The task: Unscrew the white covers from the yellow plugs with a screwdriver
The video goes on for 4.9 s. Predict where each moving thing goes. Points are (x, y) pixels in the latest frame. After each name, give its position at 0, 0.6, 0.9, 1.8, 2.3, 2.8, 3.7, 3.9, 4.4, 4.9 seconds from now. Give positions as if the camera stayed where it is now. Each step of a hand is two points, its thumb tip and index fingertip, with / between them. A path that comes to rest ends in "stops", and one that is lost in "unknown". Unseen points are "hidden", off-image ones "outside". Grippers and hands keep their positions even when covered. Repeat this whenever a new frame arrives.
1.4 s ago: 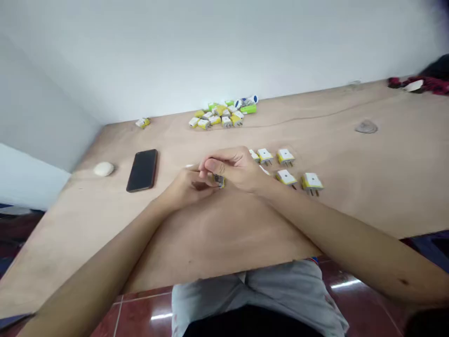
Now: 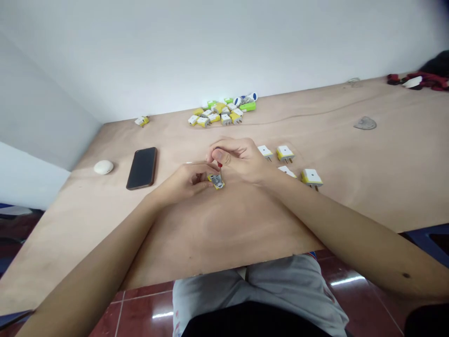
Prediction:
small screwdriver with dark red handle: (220, 165) (217, 155) (229, 161) (222, 164) (222, 165) (217, 156) (221, 154) (220, 159) (223, 163) hidden
left hand: (213, 184)/(219, 178) (216, 187)/(219, 178) (220, 191)/(220, 178) (218, 190)/(219, 177) (218, 190)/(220, 176) (219, 190)/(218, 178) (220, 194)/(218, 181) (221, 194)/(219, 180) (221, 194)/(218, 180) (217, 189)/(221, 179)
right hand: (211, 154)/(210, 166) (205, 155)/(209, 168) (226, 127)/(222, 147) (215, 139)/(216, 160) (216, 138)/(217, 158) (215, 143)/(205, 154) (218, 141)/(203, 155) (212, 150)/(203, 159) (214, 148)/(206, 160) (211, 155)/(200, 162)

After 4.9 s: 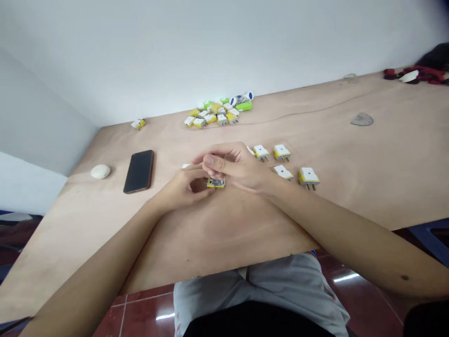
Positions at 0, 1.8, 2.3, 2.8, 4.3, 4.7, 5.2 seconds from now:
yellow plug body: (215, 183) (215, 189) (216, 189) (216, 191) (215, 191) (206, 195) (208, 198)
left hand: (214, 191)/(218, 180) (219, 201)/(212, 184) (213, 194)/(215, 186) (216, 201)/(214, 183) (213, 201)/(213, 189) (206, 209)/(201, 196) (207, 213)/(208, 199)
right hand: (204, 158)/(194, 165) (199, 165)/(207, 182) (212, 134)/(215, 176) (206, 153)/(215, 176) (197, 165)/(203, 183) (207, 144)/(212, 163) (191, 173)/(174, 175)

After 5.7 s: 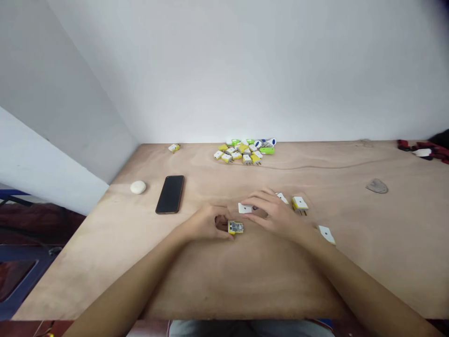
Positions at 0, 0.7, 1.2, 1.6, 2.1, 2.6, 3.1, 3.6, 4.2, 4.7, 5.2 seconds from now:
small screwdriver with dark red handle: (255, 208) hidden hidden hidden hidden (250, 229) (268, 199) (251, 205) stops
white plug cover: (245, 208) (238, 222) (238, 223) (238, 223) (237, 223) (239, 223) (242, 222) (242, 222) (242, 224) stops
left hand: (236, 244)/(233, 228) (239, 236)/(238, 221) (240, 235)/(239, 220) (240, 236)/(239, 220) (239, 236)/(240, 220) (237, 233)/(237, 226) (241, 234)/(238, 229) (241, 233)/(237, 230) (240, 232)/(238, 228) (239, 230)/(241, 227) (240, 230)/(243, 227)
right hand: (243, 215)/(240, 208) (239, 227)/(240, 226) (241, 229)/(239, 228) (241, 227)/(238, 226) (242, 229)/(238, 228) (244, 225)/(242, 226) (279, 179)/(274, 203) (257, 186)/(255, 206) (250, 200)/(237, 208) (250, 198)/(239, 207) (248, 203)/(234, 209)

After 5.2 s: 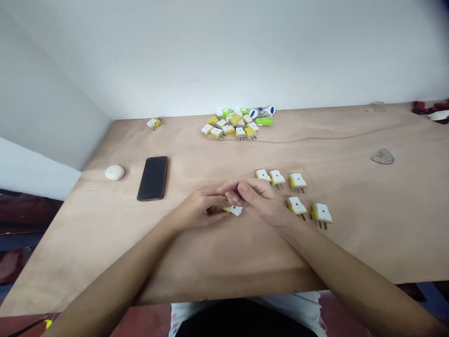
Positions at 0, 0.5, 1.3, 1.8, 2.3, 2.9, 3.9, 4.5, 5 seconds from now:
left hand: (230, 214)/(232, 211) (230, 218)/(232, 212) (230, 216)/(231, 211) (231, 217)/(227, 212) (229, 215)/(235, 205) (230, 215)/(230, 212) (231, 216)/(221, 216) (233, 221)/(232, 214) (231, 214)/(234, 198)
right hand: (235, 189)/(219, 195) (237, 187)/(222, 188) (236, 193)/(225, 202) (242, 182)/(221, 187) (237, 192)/(217, 197) (240, 187)/(228, 201) (246, 182)/(234, 197) (230, 206)/(224, 217) (245, 201)/(232, 209)

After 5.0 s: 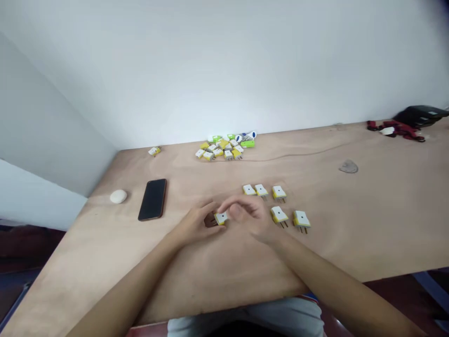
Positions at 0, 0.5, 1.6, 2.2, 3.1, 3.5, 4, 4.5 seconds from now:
small screwdriver with dark red handle: hidden (312, 217) (286, 200) (300, 168) (288, 170) stops
yellow plug body: (221, 220) (225, 209) (243, 202) stops
white plug cover: (222, 217) (226, 205) (244, 199) stops
yellow plug with white cover: (301, 219) (300, 217) (280, 203) stops
yellow plug with white cover: (279, 215) (279, 215) (268, 207) stops
yellow plug with white cover: (279, 192) (279, 192) (271, 187) stops
left hand: (224, 226)/(226, 212) (235, 213)/(227, 200) (247, 203)/(245, 195) (180, 171)/(175, 191) (165, 164)/(186, 169) (168, 164)/(188, 169) (171, 164)/(191, 170) (173, 163)/(192, 171)
right hand: (227, 209)/(219, 217) (294, 223)/(293, 205) (274, 211)/(268, 185) (293, 148)/(295, 165) (288, 158)/(287, 161) (287, 158)/(286, 161) (288, 158)/(288, 162) (286, 155)/(290, 165)

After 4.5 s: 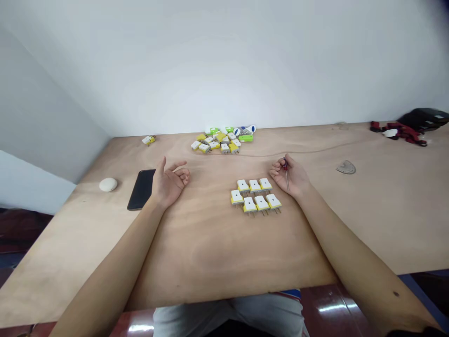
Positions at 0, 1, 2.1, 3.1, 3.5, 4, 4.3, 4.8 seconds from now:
small screwdriver with dark red handle: (286, 168) (284, 168) (209, 187) (205, 196) (202, 201) (200, 192) (198, 186) (201, 188)
yellow plug body: (236, 198) (225, 205) (209, 206) (210, 205) (209, 204) stops
white plug cover: (236, 196) (226, 199) (210, 203) (212, 202) (210, 201) stops
left hand: (165, 154)/(185, 164) (229, 216)/(232, 207) (207, 212)/(211, 202) (209, 214)/(212, 202) (208, 213)/(209, 202) stops
right hand: (284, 153)/(286, 163) (285, 152)/(284, 159) (200, 170)/(215, 188) (219, 187)/(220, 197) (210, 195)/(205, 205) (197, 195)/(199, 199) (195, 190)/(195, 193) (195, 189)/(196, 194)

